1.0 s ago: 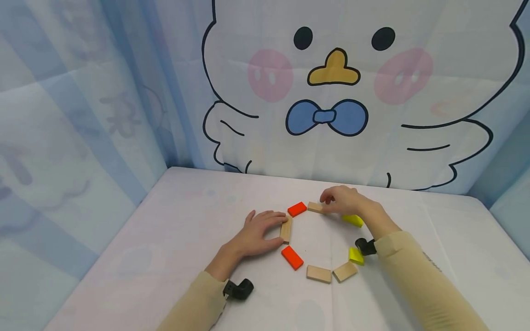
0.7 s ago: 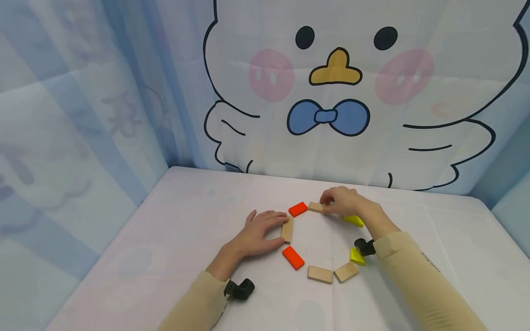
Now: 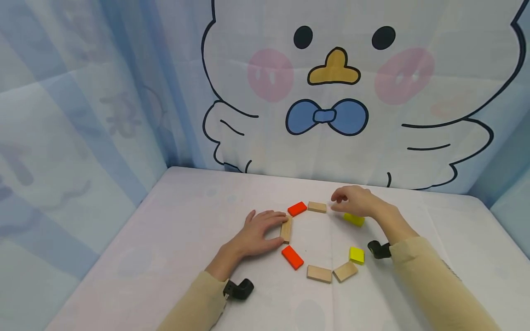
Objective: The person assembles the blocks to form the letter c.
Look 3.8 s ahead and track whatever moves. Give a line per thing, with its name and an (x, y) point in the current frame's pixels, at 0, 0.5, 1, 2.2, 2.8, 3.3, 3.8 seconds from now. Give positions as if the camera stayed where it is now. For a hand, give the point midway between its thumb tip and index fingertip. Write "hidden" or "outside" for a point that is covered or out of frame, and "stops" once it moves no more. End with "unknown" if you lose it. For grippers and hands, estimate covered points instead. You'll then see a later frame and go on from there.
yellow rectangular block: (354, 219) (354, 219) (354, 219) (340, 216) stops
right hand: (331, 205) (346, 210) (351, 218) (339, 216) stops

